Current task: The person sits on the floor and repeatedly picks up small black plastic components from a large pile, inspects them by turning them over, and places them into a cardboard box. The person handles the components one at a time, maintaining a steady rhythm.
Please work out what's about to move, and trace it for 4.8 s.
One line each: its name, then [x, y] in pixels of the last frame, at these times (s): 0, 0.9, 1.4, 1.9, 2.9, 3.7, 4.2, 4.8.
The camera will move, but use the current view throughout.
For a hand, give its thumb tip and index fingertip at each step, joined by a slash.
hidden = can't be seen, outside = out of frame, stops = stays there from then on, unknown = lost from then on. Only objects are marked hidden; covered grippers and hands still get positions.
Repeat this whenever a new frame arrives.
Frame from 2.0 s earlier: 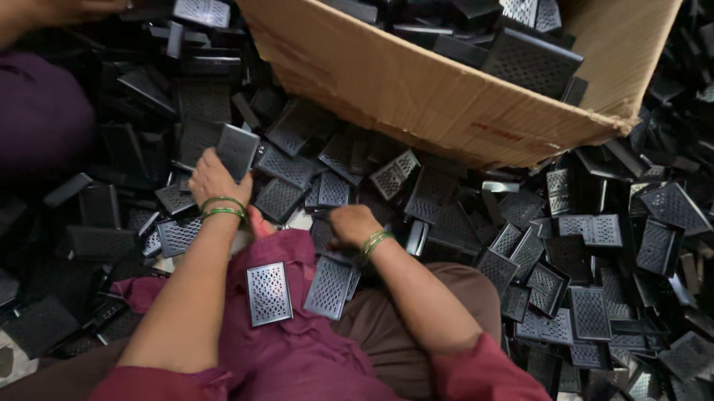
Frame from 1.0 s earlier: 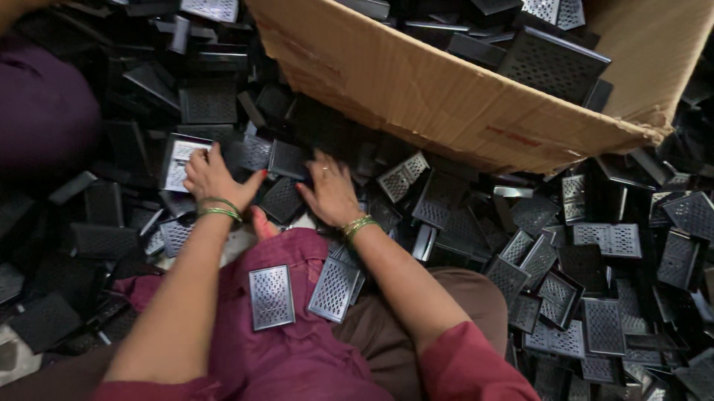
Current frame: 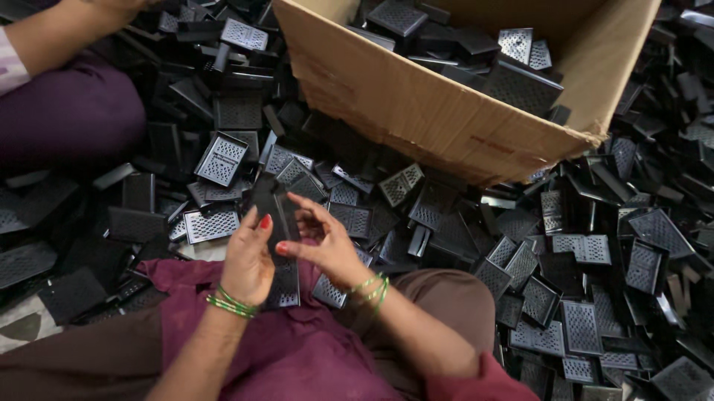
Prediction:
black perforated plastic case half: [264, 208] [304, 224] [303, 223] [295, 222] [559, 92] stops
black perforated plastic case half: [287, 217] [313, 220] [310, 220] [301, 223] [561, 94] stops
shiny perforated plastic case half: [286, 287] [286, 287] [286, 287] [286, 287] [278, 270] [287, 229] [297, 233] [261, 238]
black perforated plastic case half: [350, 219] [350, 219] [350, 219] [350, 219] [350, 219] [300, 225] [302, 230] [264, 238]
left hand: [267, 219]/[278, 200] [307, 249]/[289, 200] [302, 245]/[287, 203] [273, 228]/[289, 223] [294, 278]/[258, 258] [298, 254]/[293, 223] [304, 264]/[288, 217] [257, 216]/[255, 218]
right hand: [283, 252]/[289, 197] [299, 270]/[309, 205] [295, 270]/[307, 206] [294, 236]/[313, 211] [417, 146]/[423, 140] [297, 238]/[309, 218] [317, 235]/[302, 207] [276, 268]/[277, 238]

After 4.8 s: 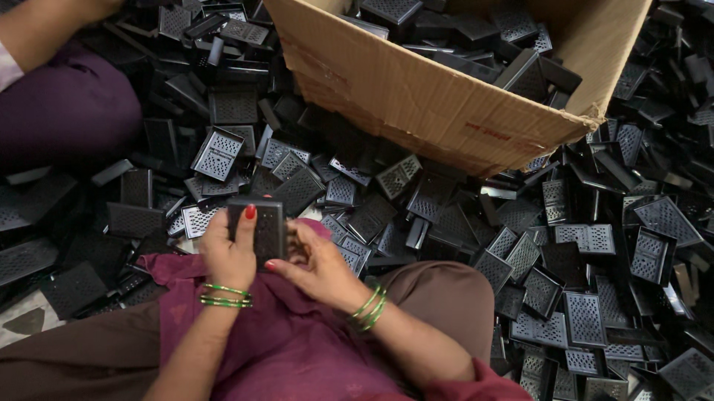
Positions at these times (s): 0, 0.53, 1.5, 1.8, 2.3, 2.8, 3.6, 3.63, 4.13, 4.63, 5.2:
shiny perforated plastic case half: [257, 232] [515, 27] hidden hidden hidden hidden hidden hidden hidden hidden hidden
black perforated plastic case half: [262, 232] [520, 29] hidden hidden hidden hidden hidden hidden hidden hidden hidden
black perforated plastic case half: [298, 190] [298, 190] [284, 185] [297, 187] [312, 196] [304, 237] [300, 236] [299, 236] [298, 237] [294, 238] [293, 248]
shiny perforated plastic case half: [218, 154] [218, 154] [218, 154] [218, 154] [218, 154] [220, 157] [281, 232] [281, 232] [280, 233] [281, 236] [286, 251]
left hand: [255, 210]/[253, 212] [338, 285]/[314, 260] [302, 201]/[267, 172] [308, 201]/[289, 182] [261, 183]/[236, 173] [229, 186]/[195, 164] [278, 262]/[268, 208] [278, 262]/[268, 208] [276, 260]/[263, 211] [281, 263]/[262, 210] [280, 237]/[281, 227]
right hand: [275, 262]/[276, 232] [556, 113]/[555, 69] [318, 210]/[323, 180] [321, 201]/[313, 185] [313, 215]/[320, 202] [310, 261]/[301, 235] [295, 264]/[288, 214] [296, 263]/[287, 213] [297, 268]/[290, 216] [297, 270]/[287, 218] [297, 223]/[306, 213]

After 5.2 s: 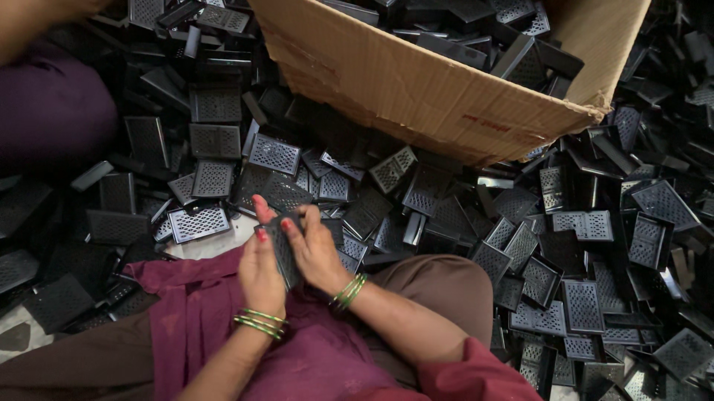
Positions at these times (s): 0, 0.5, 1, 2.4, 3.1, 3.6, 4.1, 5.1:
black perforated plastic case half: [287, 247] [280, 198] [557, 50] stops
shiny perforated plastic case half: [280, 251] [274, 201] [553, 52] stops
black perforated plastic case half: hidden hidden [325, 232] [279, 232] [278, 200] [299, 201] [304, 207] [294, 208]
shiny perforated plastic case half: [393, 168] [393, 168] [393, 168] [390, 168] [305, 200] [310, 194] [314, 200] [304, 202]
left hand: [273, 236]/[273, 225] [264, 235]/[259, 226] [325, 259]/[317, 228] [289, 251]/[258, 216] [295, 203]/[270, 186] [315, 215]/[289, 179] [321, 224]/[293, 188] [306, 221]/[284, 187]
right hand: [290, 220]/[299, 209] [310, 212]/[318, 182] [478, 105]/[488, 96] [364, 199]/[360, 191] [312, 198]/[305, 195] [330, 202]/[312, 171] [336, 210]/[317, 177] [325, 212]/[304, 182]

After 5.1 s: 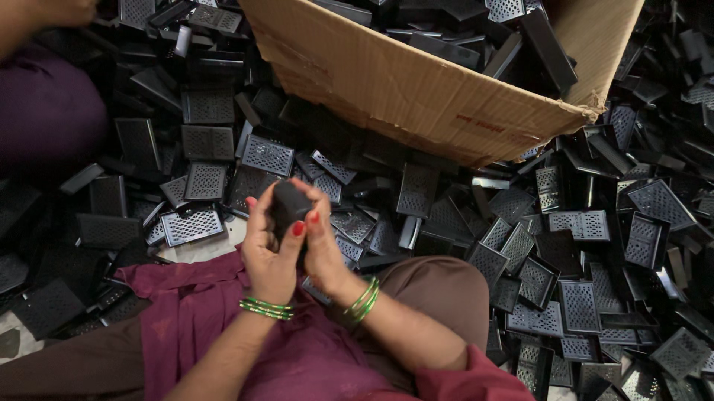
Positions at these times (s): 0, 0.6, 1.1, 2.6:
black perforated plastic case half: [288, 209] [280, 228] [462, 49] hidden
shiny perforated plastic case half: [297, 204] [285, 228] [467, 52] hidden
shiny perforated plastic case half: [318, 287] [318, 287] [318, 287] [230, 234]
left hand: [300, 223]/[278, 188] [249, 198]/[264, 213] [316, 229]/[295, 215] [216, 221]/[253, 192]
right hand: [318, 214]/[298, 183] [304, 221]/[288, 202] [480, 101]/[481, 78] [364, 204]/[365, 199]

